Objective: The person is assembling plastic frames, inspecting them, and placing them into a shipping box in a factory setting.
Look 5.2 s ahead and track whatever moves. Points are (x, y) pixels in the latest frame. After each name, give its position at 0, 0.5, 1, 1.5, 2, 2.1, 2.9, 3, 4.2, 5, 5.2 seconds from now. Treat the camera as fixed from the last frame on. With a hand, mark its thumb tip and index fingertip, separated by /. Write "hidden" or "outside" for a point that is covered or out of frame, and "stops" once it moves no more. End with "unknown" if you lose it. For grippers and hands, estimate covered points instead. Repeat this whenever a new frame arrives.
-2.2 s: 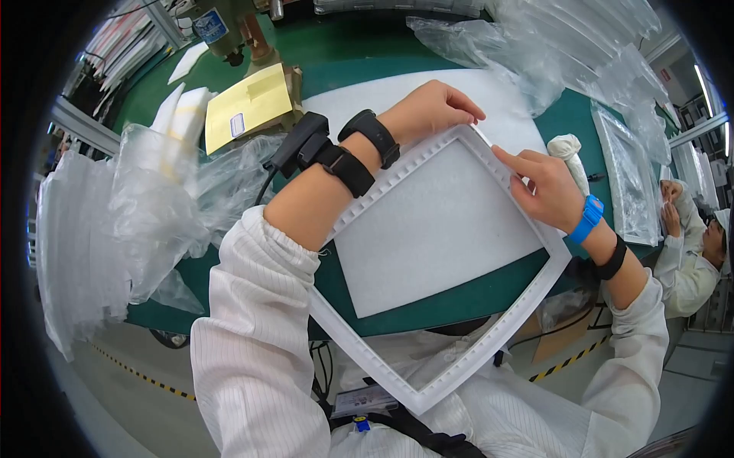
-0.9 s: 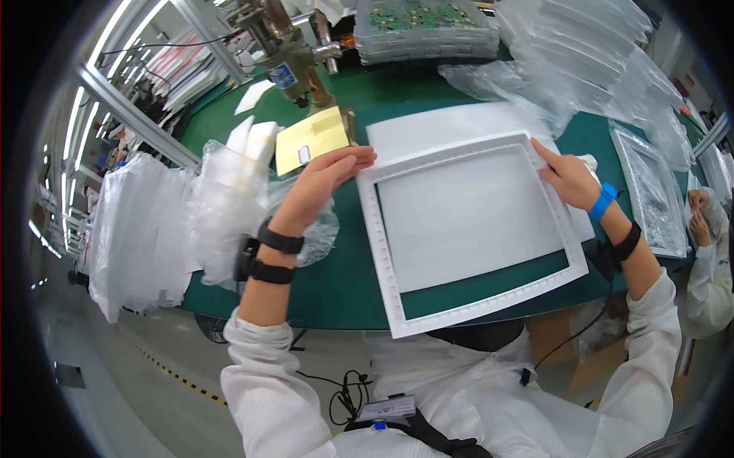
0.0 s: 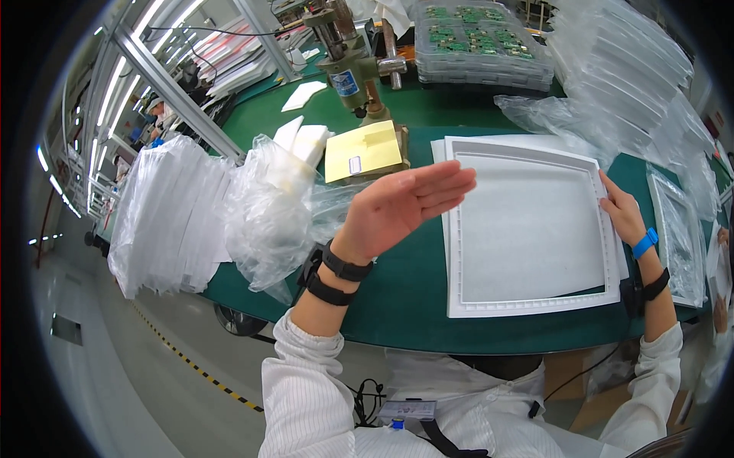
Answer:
white rectangular plastic frame: (531, 226) (532, 223) (520, 236) (521, 236) (522, 232) (523, 232) (521, 234) (509, 233) (518, 232) (519, 238) (520, 238)
mallet with white-wrapped head: (625, 214) (625, 214) (632, 229) (634, 215) (505, 165) (509, 154) (526, 161) (511, 151) (559, 164) (600, 184) (601, 199)
left hand: (409, 170)/(457, 161) (440, 250)/(505, 235) (421, 180)/(417, 193) (441, 195)/(436, 169) (451, 198)/(445, 171) (450, 197)/(445, 170) (468, 198)/(463, 172) (446, 199)/(443, 179) (445, 197)/(440, 171) stops
right hand: (605, 204)/(603, 170) (605, 207)/(608, 178) (632, 230)/(637, 218) (641, 244)/(644, 231) (539, 184)/(534, 173) (540, 179)/(535, 170) (561, 182)/(554, 171) (551, 168)/(542, 172) (582, 181)/(569, 177) (618, 201)/(606, 194) (622, 213)/(611, 208)

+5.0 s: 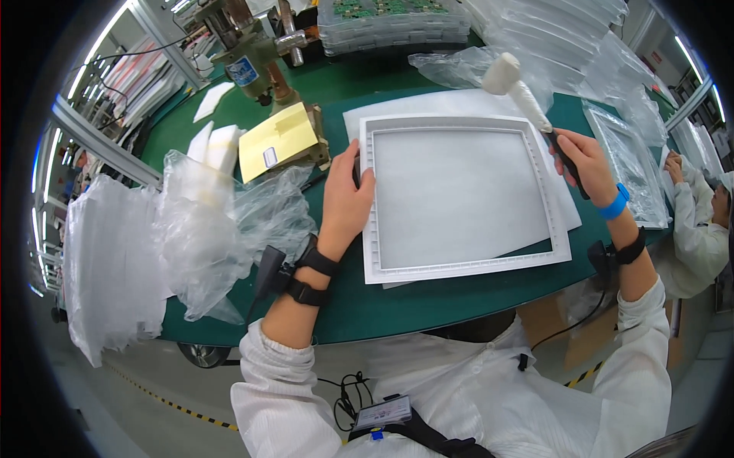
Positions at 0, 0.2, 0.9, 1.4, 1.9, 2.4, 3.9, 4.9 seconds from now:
white rectangular plastic frame: (459, 195) (460, 195) (462, 199) (462, 198) (457, 193) (460, 192) (442, 199) (444, 210)
mallet with white-wrapped head: (539, 120) (542, 136) (514, 125) (476, 128) (426, 116) (413, 150) (562, 165) (456, 120)
left hand: (369, 172)/(356, 142) (368, 173)/(358, 142) (368, 174)/(366, 146) (370, 174)/(368, 148) (373, 172)/(351, 159) (365, 171)/(351, 164) (515, 283)/(496, 273) (393, 204)/(401, 195)
right hand: (558, 137)/(544, 133) (565, 149)/(552, 147) (537, 143)/(523, 142) (505, 138)/(492, 141) (457, 128)/(446, 136) (450, 158)/(438, 161) (584, 186)/(566, 185) (484, 144)/(471, 138)

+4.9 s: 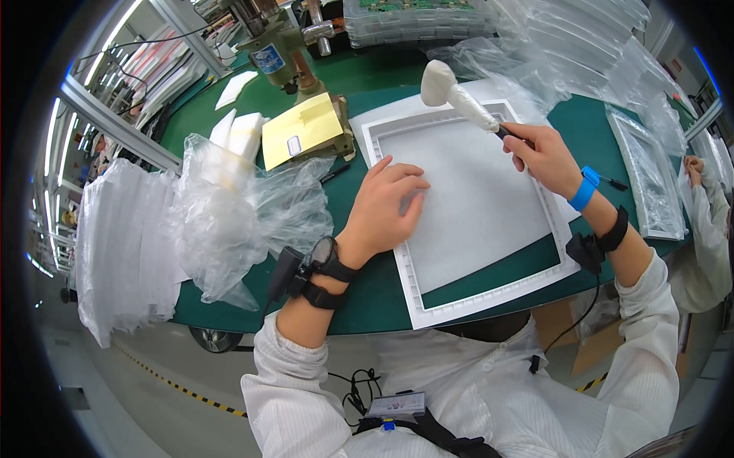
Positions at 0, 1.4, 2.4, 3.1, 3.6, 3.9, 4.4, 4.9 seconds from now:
white rectangular plastic frame: (466, 206) (461, 208) (491, 190) (488, 193) (497, 174) (565, 88) (589, 79) (590, 77)
mallet with white-wrapped head: (482, 117) (586, 177) hidden (604, 188) stops
left hand: (416, 197)/(424, 189) (436, 109)/(427, 112) (411, 130)/(420, 116) (405, 124)/(412, 110) (369, 113)/(373, 105) (373, 113)/(379, 93) (246, 259)/(213, 236) (237, 264)/(208, 245)
right hand: (508, 142)/(496, 135) (596, 206)/(597, 190) (575, 156)/(563, 142) (600, 200)/(598, 194) (598, 206)/(594, 196) (689, 118)/(679, 99) (617, 26)/(606, 1) (610, 16)/outside

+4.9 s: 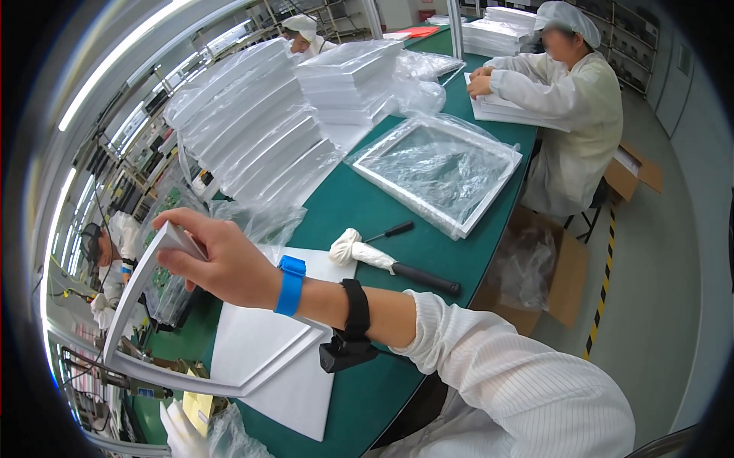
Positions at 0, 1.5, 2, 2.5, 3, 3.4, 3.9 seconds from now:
white rectangular plastic frame: (209, 317) (199, 345) (206, 346) (222, 340) (222, 332) (194, 363) (203, 361)
clear plastic bag: hidden (106, 381) (88, 279) (142, 299) (130, 276) (205, 175) (190, 145)
left hand: outside (71, 318)/(67, 296) (63, 245)/(63, 212) (112, 285)/(116, 232) (133, 282)/(119, 205) (139, 336)/(135, 288) (130, 312)/(117, 270)
right hand: (161, 260)/(158, 229) (163, 288)/(158, 281) (183, 250)/(166, 255) (161, 258)/(160, 211) (136, 249)/(130, 242) (227, 149)/(218, 155) (204, 93)/(189, 99)

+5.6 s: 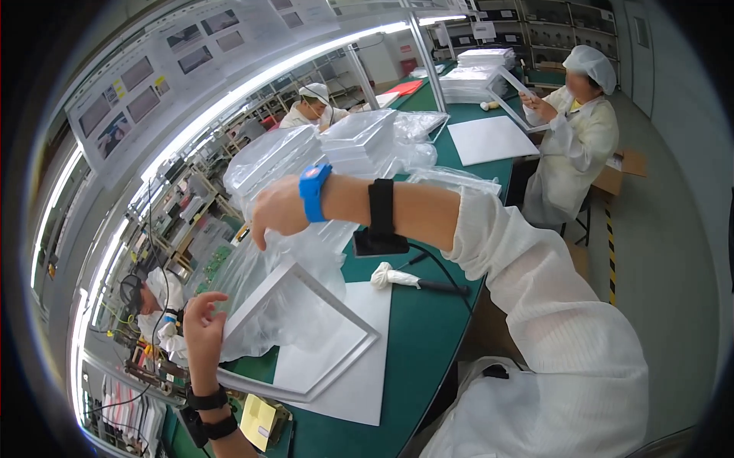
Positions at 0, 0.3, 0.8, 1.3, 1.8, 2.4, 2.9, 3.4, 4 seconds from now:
clear plastic bag: (270, 281) (260, 275) (268, 282) (260, 283) (274, 316) (278, 324) (276, 325) (278, 325) (300, 330)
left hand: (219, 316)/(224, 303) (209, 316)/(212, 304) (214, 313)/(204, 292) (205, 320)/(185, 279) (198, 356)/(197, 332) (207, 362)/(199, 351) (215, 378)/(200, 370) (250, 392)/(248, 388) (295, 414)/(287, 400)
right hand: (274, 232)/(265, 253) (260, 232)/(256, 238) (300, 206)/(265, 238) (305, 217)/(285, 211) (322, 246)/(286, 230) (317, 236)/(308, 236) (336, 260)/(331, 255) (341, 289)/(338, 286) (389, 336)/(386, 327)

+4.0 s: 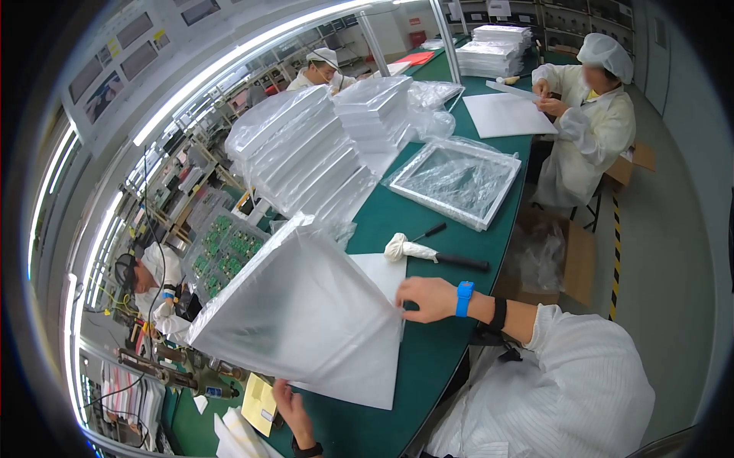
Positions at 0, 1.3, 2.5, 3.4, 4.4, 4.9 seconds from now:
white rectangular plastic frame: (304, 309) (276, 88) (266, 114) stops
clear plastic bag: (304, 303) (276, 88) (266, 114) stops
white rectangular plastic frame: (516, 92) (516, 92) (509, 119) (542, 203) (514, 212) (295, 385)
left hand: (299, 395)/(290, 380) (403, 353)/(407, 339) (389, 358)/(396, 349) (523, 272)/(469, 184) (452, 288)/(459, 242) (317, 370)/(272, 344)
right hand: (402, 312)/(399, 302) (322, 66)/(330, 70) (554, 125)/(541, 121) (530, 339)/(536, 339) (585, 337)/(590, 323) (512, 281)/(506, 270)

